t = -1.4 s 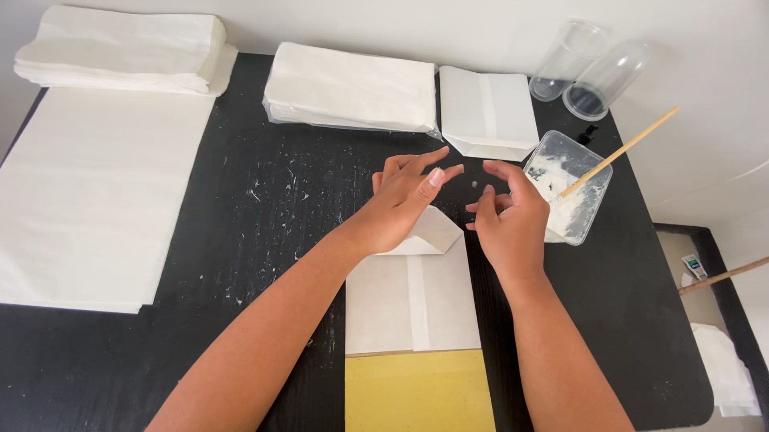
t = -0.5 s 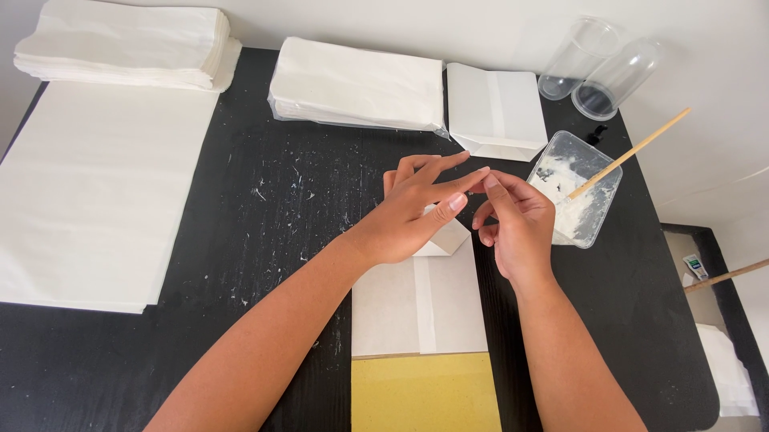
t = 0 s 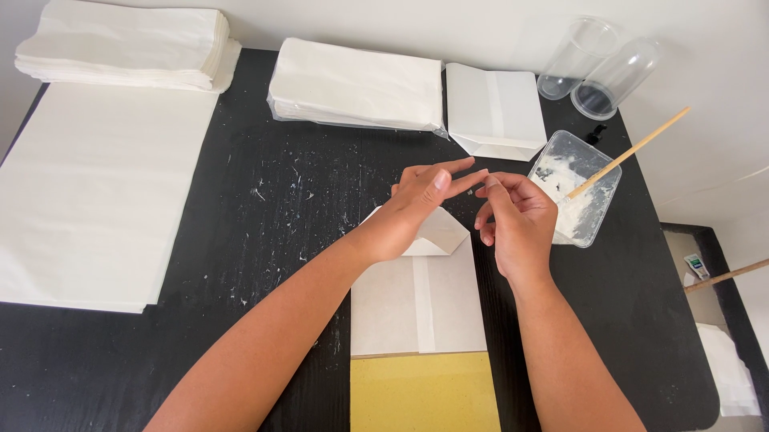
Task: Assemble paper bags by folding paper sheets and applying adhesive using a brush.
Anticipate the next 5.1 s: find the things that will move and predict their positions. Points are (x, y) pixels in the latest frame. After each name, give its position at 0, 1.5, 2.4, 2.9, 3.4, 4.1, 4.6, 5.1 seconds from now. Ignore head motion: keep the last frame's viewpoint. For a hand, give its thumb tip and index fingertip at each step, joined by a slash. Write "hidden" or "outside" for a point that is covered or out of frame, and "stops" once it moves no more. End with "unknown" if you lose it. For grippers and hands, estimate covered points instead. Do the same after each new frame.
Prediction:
left hand: (444, 175)/(488, 172) (448, 167)/(470, 153) (424, 157)/(434, 147) (400, 267)/(407, 243) (397, 279)/(402, 265) (397, 277)/(401, 263) stops
right hand: (490, 182)/(483, 181) (488, 184)/(482, 181) (482, 194)/(477, 178) (437, 257)/(434, 238) (435, 247)/(427, 243) (441, 233)/(442, 237) (575, 333)/(568, 356) unknown

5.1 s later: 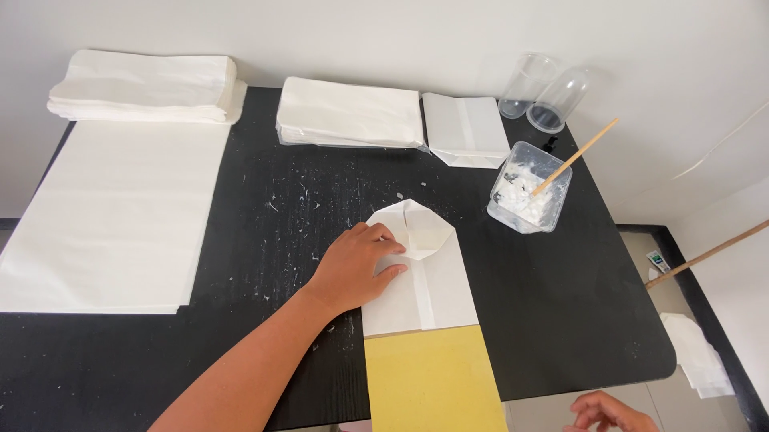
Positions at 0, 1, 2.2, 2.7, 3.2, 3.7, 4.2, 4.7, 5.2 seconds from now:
wooden-handled glue brush: (570, 161) (570, 161) (570, 161) (570, 161) (647, 142) (639, 139) (661, 144) stops

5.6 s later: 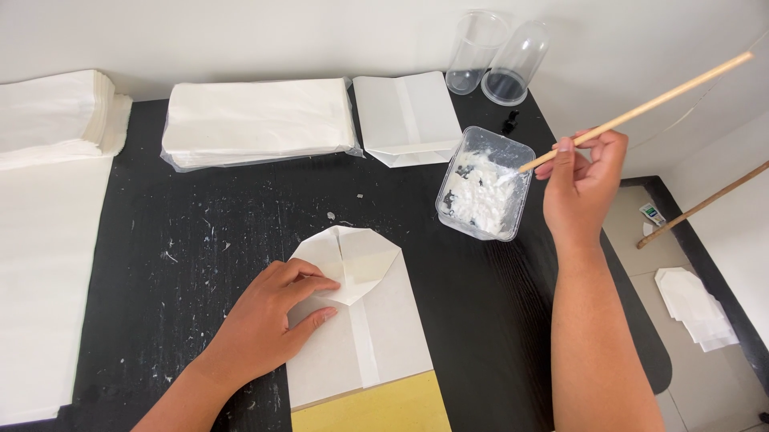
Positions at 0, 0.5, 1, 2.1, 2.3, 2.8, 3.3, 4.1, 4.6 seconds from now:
wooden-handled glue brush: (622, 119) (604, 143) (506, 168) (430, 214) (427, 217) (432, 218) (434, 217) (438, 216) (444, 216)
left hand: (330, 311)/(338, 288) (317, 298)/(327, 295) (359, 346)/(359, 288) (389, 389)/(367, 320) (388, 390)/(368, 320) (387, 390)/(366, 322) (385, 390)/(367, 321) (390, 391)/(370, 324) (396, 394)/(372, 332)
right hand: (572, 140)/(583, 143) (588, 138)/(587, 144) (483, 169)/(486, 172) (382, 244)/(389, 235) (378, 247)/(386, 239) (383, 249)/(391, 241) (386, 248)/(393, 241) (392, 249)/(400, 244) (404, 246)/(407, 241)

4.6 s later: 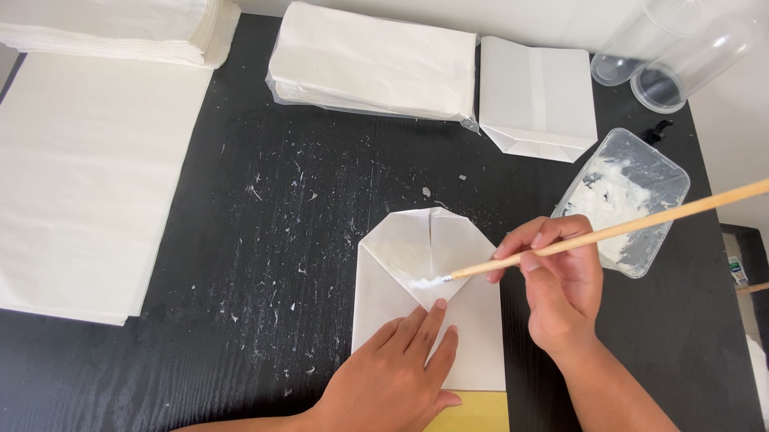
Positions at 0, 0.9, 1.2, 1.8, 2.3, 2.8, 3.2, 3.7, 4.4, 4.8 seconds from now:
wooden-handled glue brush: (597, 236) (589, 230) (598, 232) (568, 237) (593, 234) (628, 220) (606, 207) (572, 212) (565, 212) (572, 208)
left hand: (457, 402)/(448, 331) (469, 420)/(457, 338) (471, 420)/(457, 338) (462, 417)/(457, 337) (458, 416)/(456, 336) (466, 414)/(449, 360) (407, 311)/(424, 274) (417, 307)/(428, 292) stops
right hand: (528, 255)/(535, 251) (527, 256)/(536, 248) (535, 253)/(543, 248) (504, 253)/(514, 250) (527, 258)/(535, 256) (572, 229)/(581, 221) (555, 213)/(569, 209) (522, 228)/(537, 222) (515, 230)/(529, 224) (521, 226)/(534, 220)

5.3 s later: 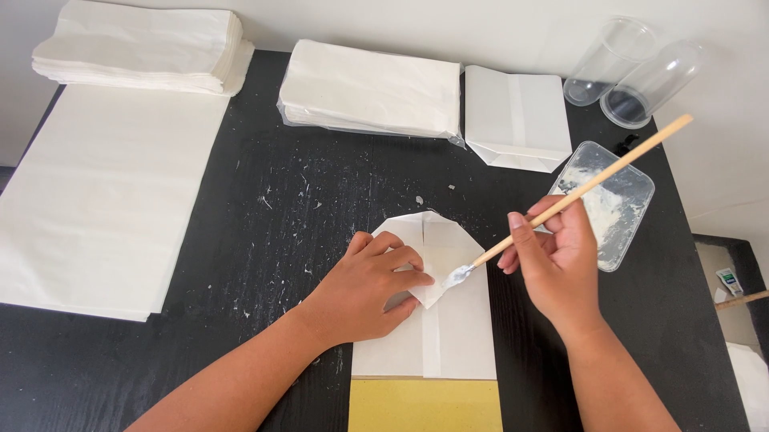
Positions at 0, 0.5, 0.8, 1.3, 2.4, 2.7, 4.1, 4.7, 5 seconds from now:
wooden-handled glue brush: (568, 199) (624, 200) (618, 320) (596, 370) (600, 366) (597, 372) (591, 339) (591, 338) (599, 342)
right hand: (517, 219)/(530, 214) (556, 216)/(576, 211) (573, 312)/(588, 310) (544, 346)/(573, 340) (540, 335)/(572, 330) (534, 340)/(573, 333) (556, 326)/(578, 328) (552, 322)/(573, 327) (559, 323)/(583, 327)

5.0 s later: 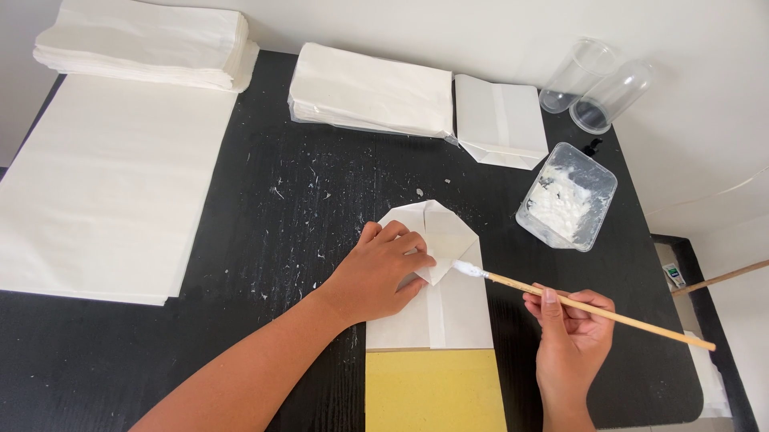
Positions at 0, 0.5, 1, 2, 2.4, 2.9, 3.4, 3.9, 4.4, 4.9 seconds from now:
wooden-handled glue brush: (583, 307) (600, 313) (717, 189) (628, 168) stops
left hand: (422, 280)/(429, 268) (422, 276)/(432, 260) (419, 271)/(429, 256) (418, 274)/(431, 257) (424, 258)/(431, 243) (419, 250)/(420, 217) (415, 246)/(420, 220) (416, 250)/(424, 239) (403, 274)/(405, 259) (400, 272)/(400, 263)
right hand: (549, 294)/(569, 297) (568, 299)/(589, 296) (690, 188)/(701, 178) (658, 177)/(669, 172) (475, 300)/(486, 211) (444, 262)/(448, 206) (446, 245)/(450, 202) (444, 255)/(439, 236) (438, 281)/(434, 246) (432, 269)/(429, 235)

